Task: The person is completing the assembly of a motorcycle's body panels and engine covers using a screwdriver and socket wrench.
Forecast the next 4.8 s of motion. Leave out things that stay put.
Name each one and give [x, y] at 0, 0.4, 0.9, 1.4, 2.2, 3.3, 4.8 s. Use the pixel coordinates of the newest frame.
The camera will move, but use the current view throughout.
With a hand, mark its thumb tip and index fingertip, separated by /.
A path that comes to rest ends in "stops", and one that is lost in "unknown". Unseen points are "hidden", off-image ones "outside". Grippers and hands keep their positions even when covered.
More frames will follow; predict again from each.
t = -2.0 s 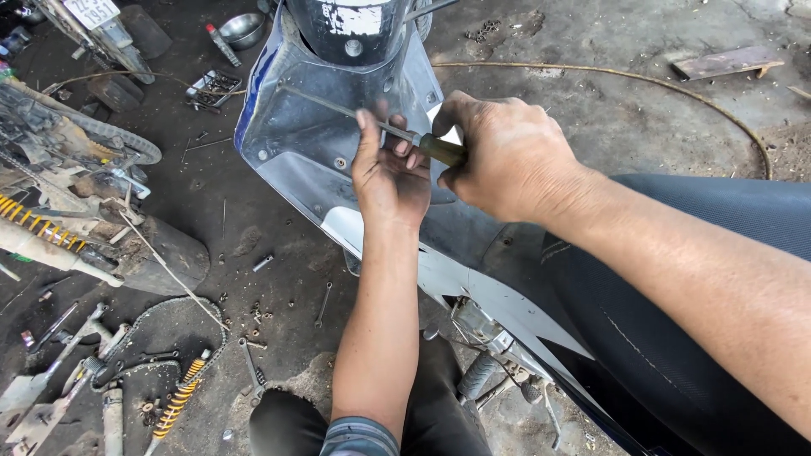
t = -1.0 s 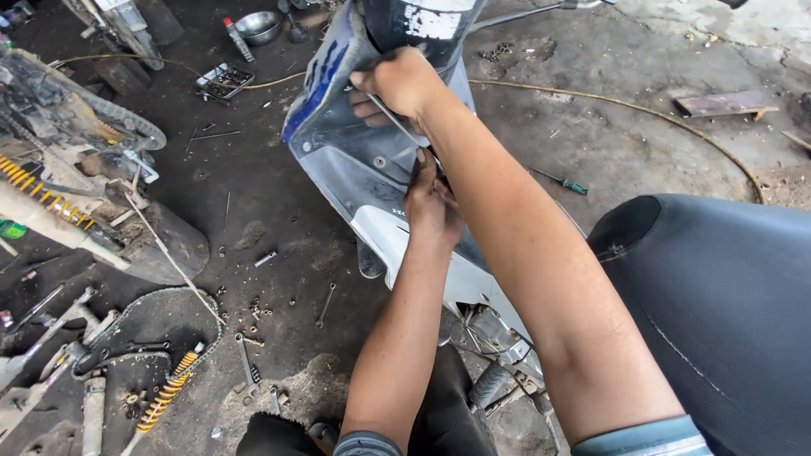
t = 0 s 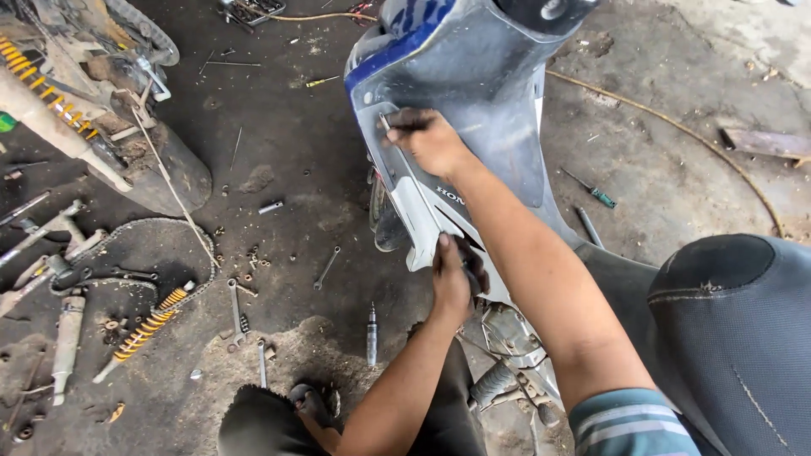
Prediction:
long screwdriver with olive-yellow handle: [435, 219] [434, 196] [456, 185] [451, 176] [455, 178] [446, 181] [422, 252]
left hand: [441, 236]/[473, 253] [443, 216]/[465, 229] [449, 199]/[491, 196] [463, 176]/[493, 194] [440, 174]/[474, 182] [427, 170]/[461, 177] [408, 239]/[432, 251]
right hand: [389, 132]/[384, 125] [377, 119]/[373, 109] [428, 127]/[450, 141] [486, 223]/[493, 218] [439, 137]/[448, 142] [410, 142]/[430, 130] [369, 99]/[375, 112]

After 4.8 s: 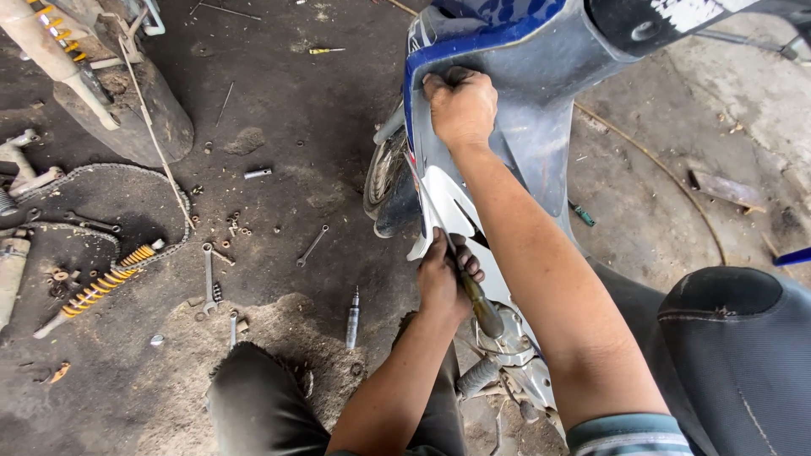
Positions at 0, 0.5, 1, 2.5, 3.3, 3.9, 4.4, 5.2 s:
long screwdriver with olive-yellow handle: [450, 244] [443, 275] [439, 276] [342, 149] [360, 151] [309, 267] [470, 269] [477, 251]
left hand: [437, 230]/[461, 244] [433, 268]/[457, 285] [431, 270]/[453, 289] [352, 162]/[342, 157] [360, 166]/[355, 152] [364, 297]/[328, 298] [484, 295]/[499, 314] [474, 260]/[509, 277]
right hand: [428, 80]/[430, 95] [429, 79]/[427, 87] [431, 82]/[430, 91] [461, 129]/[432, 124] [445, 122]/[422, 122] [476, 205]/[472, 200] [435, 187]/[430, 185] [436, 170]/[441, 182]

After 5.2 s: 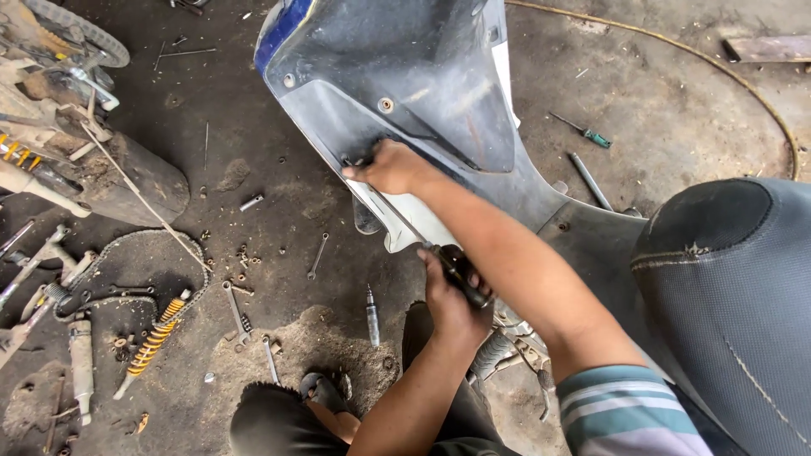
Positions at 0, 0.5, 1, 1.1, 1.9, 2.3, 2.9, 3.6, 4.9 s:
long screwdriver with olive-yellow handle: [422, 239] [418, 223] [432, 222] [432, 228] [425, 239] [427, 240] [425, 234] [425, 233] [397, 289]
left hand: [419, 252]/[461, 259] [419, 228]/[453, 244] [421, 220]/[459, 230] [405, 230]/[441, 245] [407, 216]/[443, 211] [409, 217]/[434, 231] [402, 211]/[425, 221] [399, 212]/[425, 214] [381, 266]/[406, 297]
right hand: [353, 168]/[370, 176] [481, 218]/[472, 232] [534, 253]/[532, 275] [525, 263]/[520, 291] [497, 277]/[491, 288] [469, 302]/[496, 268] [485, 292]/[484, 272] [468, 290]/[476, 267] [442, 221]/[434, 226]

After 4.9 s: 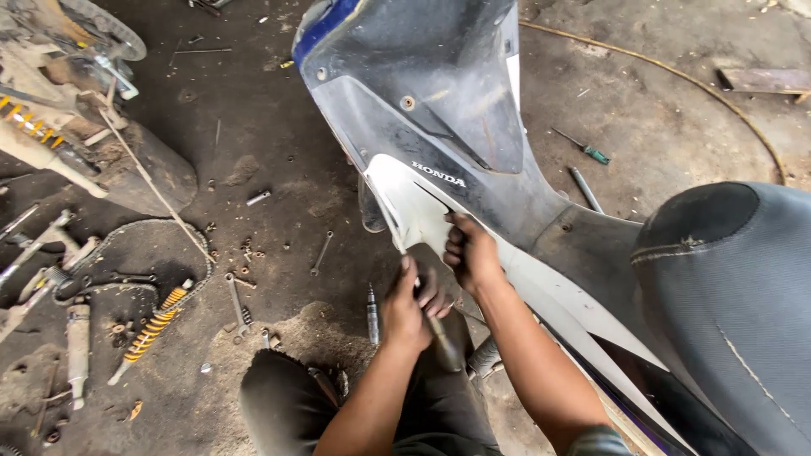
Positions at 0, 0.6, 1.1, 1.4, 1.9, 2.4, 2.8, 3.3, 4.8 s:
long screwdriver with olive-yellow handle: [413, 274] [366, 229] [310, 175] [316, 146] [321, 141] [316, 137] [314, 134] [313, 142] [436, 339]
left hand: [399, 251]/[421, 282] [377, 217]/[374, 228] [339, 157]/[318, 141] [340, 134]/[327, 127] [341, 136]/[333, 132] [342, 138]/[328, 132] [341, 137]/[328, 127] [344, 146]/[328, 130] [418, 369]/[418, 343]
right hand: [457, 214]/[449, 218] [387, 160]/[377, 154] [366, 157]/[366, 151] [364, 150]/[371, 155] [374, 147]/[381, 150] [372, 153]/[368, 155] [361, 155]/[361, 151] [365, 145]/[363, 150] [489, 290]/[487, 279]

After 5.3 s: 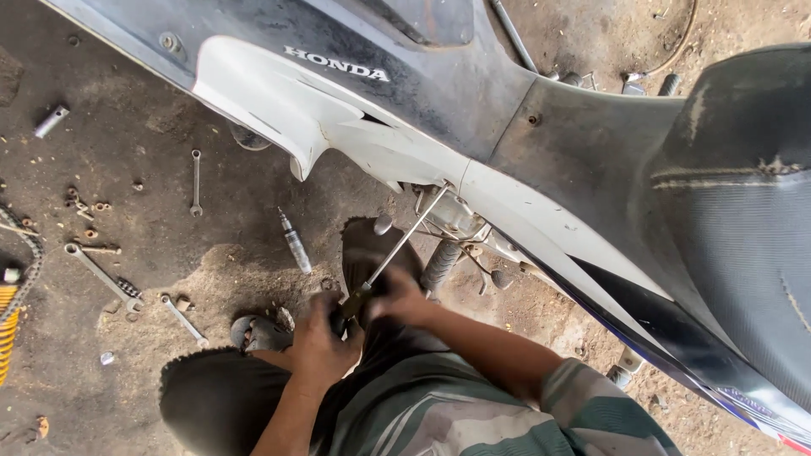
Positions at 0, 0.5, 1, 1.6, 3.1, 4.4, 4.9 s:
long screwdriver with olive-yellow handle: [378, 272] [382, 268] [381, 276] [386, 278] [398, 267] [310, 271] [335, 259]
left hand: [363, 325]/[344, 296] [354, 319]/[347, 310] [361, 333]/[347, 311] [360, 342]/[358, 313] [368, 332]/[352, 331] [299, 311]/[292, 292] [324, 291]/[318, 272]
right hand: [371, 302]/[357, 252] [337, 288]/[326, 291] [348, 310]/[333, 281] [332, 301]/[323, 314] [359, 281]/[380, 283] [338, 200]/[337, 206] [351, 190]/[361, 183]

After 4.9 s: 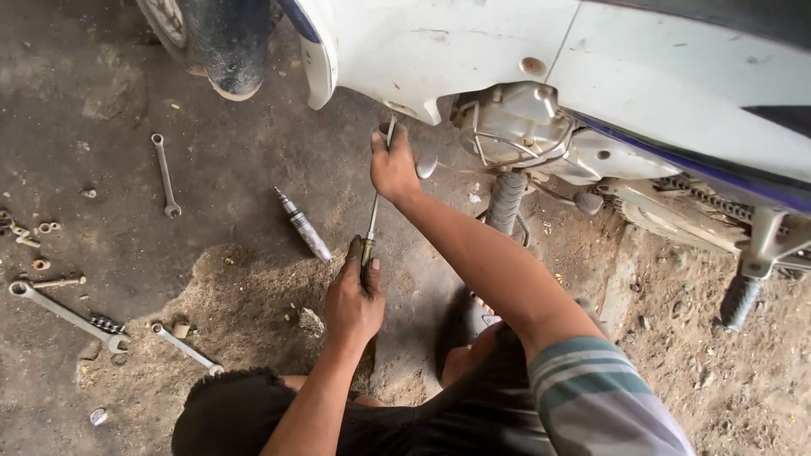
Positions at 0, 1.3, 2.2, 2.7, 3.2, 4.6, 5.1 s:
long screwdriver with olive-yellow handle: [373, 222] [378, 206] [378, 204] [373, 230] [363, 221] [356, 224] [359, 228]
left hand: [372, 260]/[356, 241] [383, 281]/[361, 271] [373, 270]/[364, 256] [347, 280]/[364, 283] [360, 296]/[347, 278] [324, 284]/[339, 273] [329, 288]/[344, 285]
right hand: [375, 133]/[381, 126] [392, 208]/[386, 228] [380, 173]/[372, 196] [398, 133]/[388, 130] [393, 123]/[382, 122] stops

